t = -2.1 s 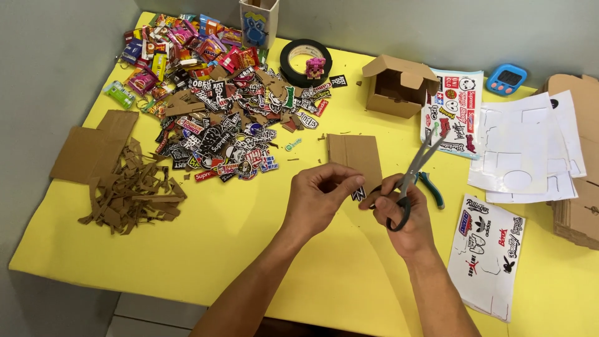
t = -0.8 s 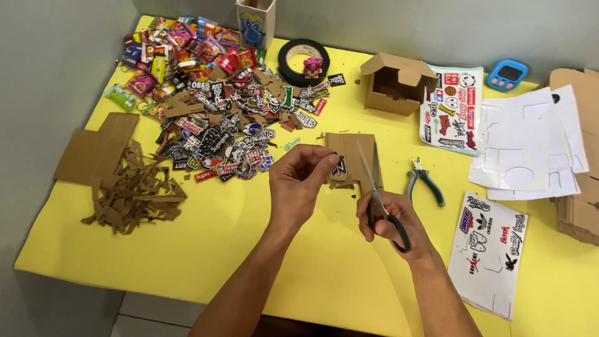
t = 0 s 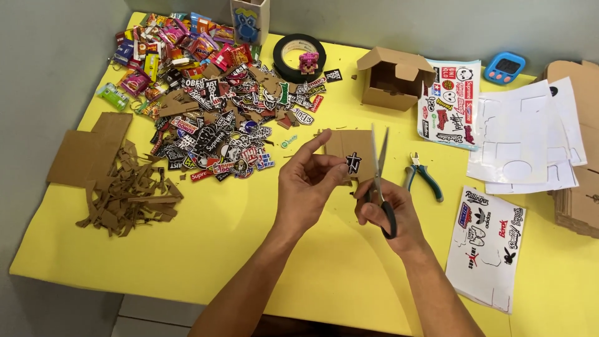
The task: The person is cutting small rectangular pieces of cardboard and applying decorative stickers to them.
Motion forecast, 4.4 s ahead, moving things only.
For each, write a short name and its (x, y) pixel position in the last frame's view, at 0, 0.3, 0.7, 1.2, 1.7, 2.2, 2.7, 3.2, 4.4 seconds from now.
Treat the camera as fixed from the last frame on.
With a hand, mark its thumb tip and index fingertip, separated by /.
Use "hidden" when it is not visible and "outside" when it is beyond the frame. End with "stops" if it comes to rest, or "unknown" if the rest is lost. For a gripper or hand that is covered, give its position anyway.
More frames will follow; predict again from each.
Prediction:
black-handled scissors: (378, 185) (420, 175) (427, 176) (379, 189) (364, 194) stops
black-and-white lettered sticker on cardboard: (353, 164) (370, 181) (378, 182) (351, 157) (356, 165) stops
left hand: (347, 170)/(331, 132) (361, 186)/(351, 148) (368, 193)/(367, 183) (344, 167)/(345, 172) (352, 172)/(350, 177) (349, 175)/(348, 180) (348, 175)/(346, 180) stops
right hand: (358, 204)/(356, 196) (376, 183)/(390, 173) (380, 180)/(401, 180) (370, 214)/(358, 205) (364, 223)/(361, 221) (365, 225)/(360, 221) (365, 226)/(351, 213) (367, 225)/(359, 220) (359, 228)/(355, 220)

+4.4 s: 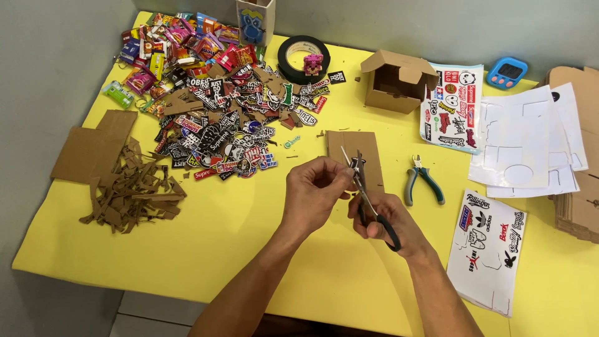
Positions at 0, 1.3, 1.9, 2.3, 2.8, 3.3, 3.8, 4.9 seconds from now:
black-handled scissors: (365, 197) (431, 179) (428, 180) (432, 180) (401, 177) (422, 174) (424, 170) (402, 175)
black-and-white lettered sticker on cardboard: (357, 166) (377, 181) (372, 186) (372, 183) (354, 167) (375, 184) (377, 186) (300, 154)
left hand: (351, 175)/(349, 177) (371, 195)/(370, 197) (371, 189)/(369, 189) (368, 185)/(369, 188) (356, 174)/(355, 171) (372, 188)/(374, 187) (369, 188)/(370, 183) (299, 156)/(296, 154)
right hand: (363, 230)/(359, 222) (384, 189)/(406, 184) (379, 193)/(403, 185) (383, 189)/(407, 183) (367, 188)/(386, 182) (381, 183)/(405, 178) (382, 183)/(406, 177) (373, 183)/(390, 180)

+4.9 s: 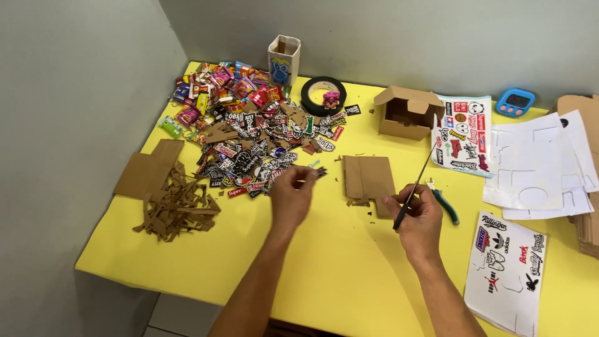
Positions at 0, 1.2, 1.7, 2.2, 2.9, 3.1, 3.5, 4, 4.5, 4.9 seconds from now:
black-handled scissors: (412, 193) (409, 193) (405, 194) (413, 190) (451, 189) (462, 195) (470, 199) (464, 196) (467, 204) (467, 204)
left hand: (317, 175)/(315, 173) (257, 183)/(249, 176) (258, 171)/(251, 162) (258, 165)/(254, 164) (293, 175)/(290, 175) (292, 175)/(293, 173) (290, 180)/(288, 174) (275, 176)/(274, 170) (282, 179)/(277, 170) (277, 172)/(273, 164)
right hand: (384, 200)/(400, 198) (385, 201)/(400, 198) (382, 201)/(397, 198) (383, 199)/(406, 191) (442, 212)/(445, 195) (457, 213)/(468, 200) (468, 217)/(477, 208) (472, 205)/(480, 199) (338, 195)/(337, 192) (307, 144)/(305, 141)

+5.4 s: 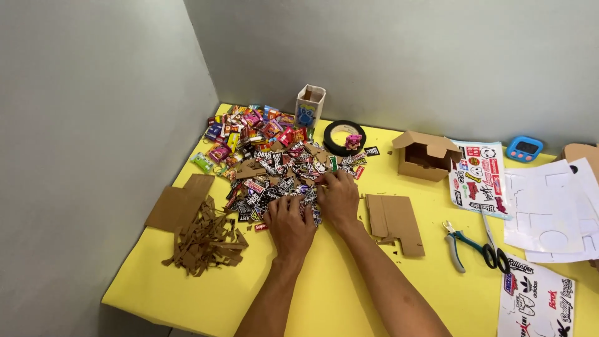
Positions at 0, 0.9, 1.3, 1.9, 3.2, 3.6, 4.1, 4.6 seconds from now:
oval black-and-white logo sticker: hidden (332, 183) (334, 198) (333, 203) (372, 246) (372, 247) (373, 251) (358, 225)
notched rectangular cardboard piece: (394, 219) (394, 219) (394, 219) (394, 219) (392, 215) (412, 200) (419, 203) (419, 201)
small triangular cardboard scrap: hidden hidden hidden hidden hidden (390, 235) (390, 235) (377, 239)
left hand: (308, 208)/(303, 199) (309, 204)/(306, 198) (327, 203)/(325, 200) (324, 205)/(329, 210) (362, 246)/(361, 249) (360, 246)/(360, 249) (363, 249)/(360, 252) (349, 227)/(348, 232)
right hand: (319, 185)/(321, 184) (334, 186)/(328, 178) (336, 210)/(332, 189) (343, 208)/(339, 202) (399, 240)/(421, 213) (438, 213)/(435, 208) (450, 212)/(456, 204) (380, 241)/(379, 233)

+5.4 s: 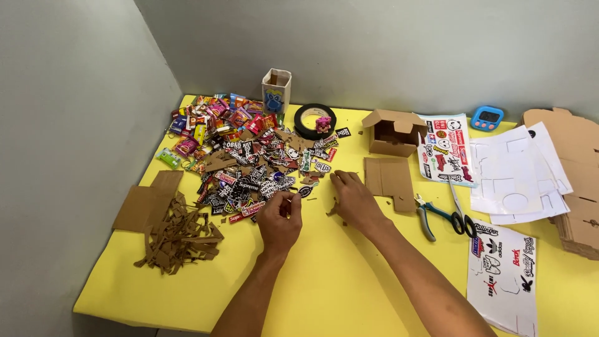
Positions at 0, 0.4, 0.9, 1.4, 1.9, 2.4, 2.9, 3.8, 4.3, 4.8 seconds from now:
black-handled scissors: (459, 209) (459, 209) (459, 209) (459, 209) (459, 209) (459, 209) (459, 209) (460, 204) (463, 205) (392, 197)
oval black-and-white logo sticker: (304, 191) (314, 196) (351, 213) (361, 203) (366, 211) (365, 214) (364, 213) (354, 195) (354, 191) (355, 199)
left hand: (296, 195)/(297, 202) (305, 199)/(307, 206) (342, 215)/(341, 216) (357, 204)/(354, 193) (365, 212)/(363, 199) (359, 210)/(358, 200) (363, 214)/(357, 208) (349, 194)/(350, 188) (354, 195)/(351, 185) (360, 202)/(359, 198)
right hand: (337, 206)/(330, 176) (353, 211)/(339, 200) (365, 209)/(363, 207) (391, 202)/(389, 194) (389, 196)/(392, 191) (379, 203)/(385, 191) (371, 203)/(374, 201) (454, 219)/(463, 235) (465, 227)/(459, 227) (385, 220)/(389, 201)

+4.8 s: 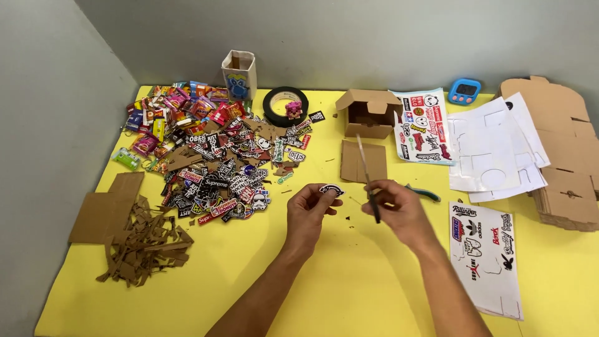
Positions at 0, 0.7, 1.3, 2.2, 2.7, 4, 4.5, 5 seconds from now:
black-handled scissors: (369, 185) (345, 206) stops
left hand: (335, 193)/(335, 189) (330, 195)/(331, 196) stops
right hand: (363, 208)/(367, 188) (341, 233)/(340, 218) (347, 233)/(337, 219) (345, 234)/(337, 219) (343, 236)/(335, 221) (343, 236)/(336, 224) stops

